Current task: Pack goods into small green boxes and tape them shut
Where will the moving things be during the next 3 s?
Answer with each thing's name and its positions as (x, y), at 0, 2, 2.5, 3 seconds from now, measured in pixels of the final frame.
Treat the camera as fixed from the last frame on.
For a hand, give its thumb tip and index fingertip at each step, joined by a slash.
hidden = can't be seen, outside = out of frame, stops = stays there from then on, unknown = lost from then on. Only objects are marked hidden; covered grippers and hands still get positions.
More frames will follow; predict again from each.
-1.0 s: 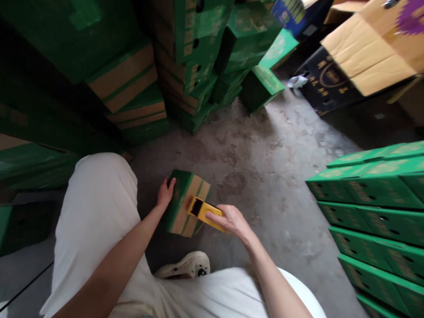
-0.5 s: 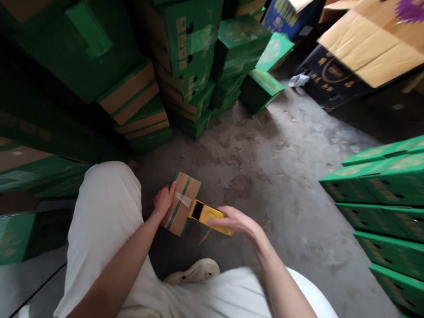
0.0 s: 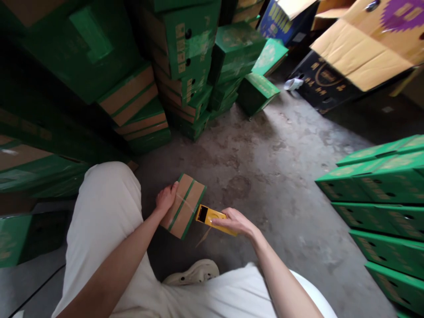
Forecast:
yellow and black tape dispenser: (217, 220) (225, 197) (220, 197) (220, 197)
left hand: (176, 184)/(174, 189) (167, 182)/(166, 191) (171, 180)/(172, 191) (173, 178)/(171, 186)
right hand: (211, 220)/(223, 225) (222, 204)/(223, 203) (189, 201)/(189, 197) (189, 195)/(182, 194)

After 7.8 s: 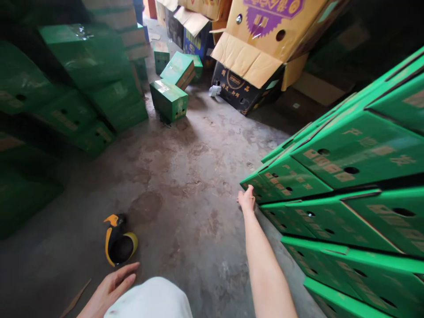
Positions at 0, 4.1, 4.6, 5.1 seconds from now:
small green cardboard box with brown flaps: hidden (15, 273) (44, 251) (67, 234)
plastic-wrapped green fruit: hidden (22, 272) (50, 250) (71, 232)

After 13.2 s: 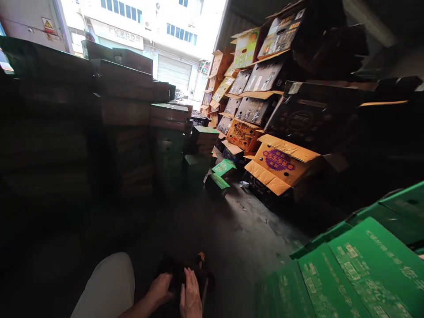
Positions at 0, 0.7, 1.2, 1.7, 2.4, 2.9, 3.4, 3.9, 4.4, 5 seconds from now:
small green cardboard box with brown flaps: (182, 278) (176, 284) stops
plastic-wrapped green fruit: hidden (177, 277) (174, 283) (172, 287) (170, 293) (173, 293) (174, 296) (175, 292) (177, 284) (172, 286)
left hand: (171, 302)/(176, 286) (169, 298)/(169, 282) (172, 274)/(173, 271) (163, 285)/(172, 268) (166, 304)/(180, 276) (168, 309)/(182, 280) (166, 307)/(179, 282) (168, 302)/(178, 279) (172, 302)/(173, 285) (163, 294)/(169, 286)
right hand: (186, 289)/(185, 270) (190, 283)/(185, 269) (184, 290)/(181, 275) (178, 281)/(177, 276) (176, 282)/(173, 278) (178, 284)/(176, 286) (181, 285)/(179, 286) (183, 282)/(180, 279) (183, 289)/(187, 275) (181, 279)/(180, 274)

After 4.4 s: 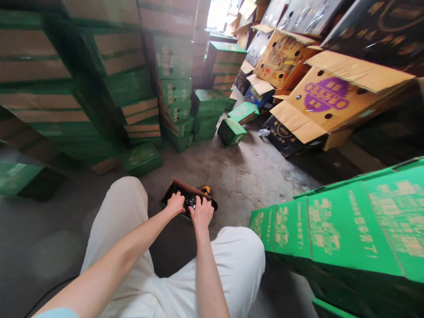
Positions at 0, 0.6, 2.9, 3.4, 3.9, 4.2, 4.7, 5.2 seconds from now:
left hand: (184, 212)/(186, 203) (177, 206)/(182, 202) (180, 206)/(183, 197) (175, 196)/(177, 190) (180, 194)/(179, 196) (180, 195)/(173, 202) (171, 202)/(178, 198) (172, 204)/(179, 198)
right hand: (194, 205)/(198, 197) (193, 199)/(192, 197) (190, 205)/(190, 199) (199, 211)/(197, 215) (183, 212)/(193, 213) (183, 210)/(191, 216) (180, 211)/(181, 203) (178, 211)/(180, 204)

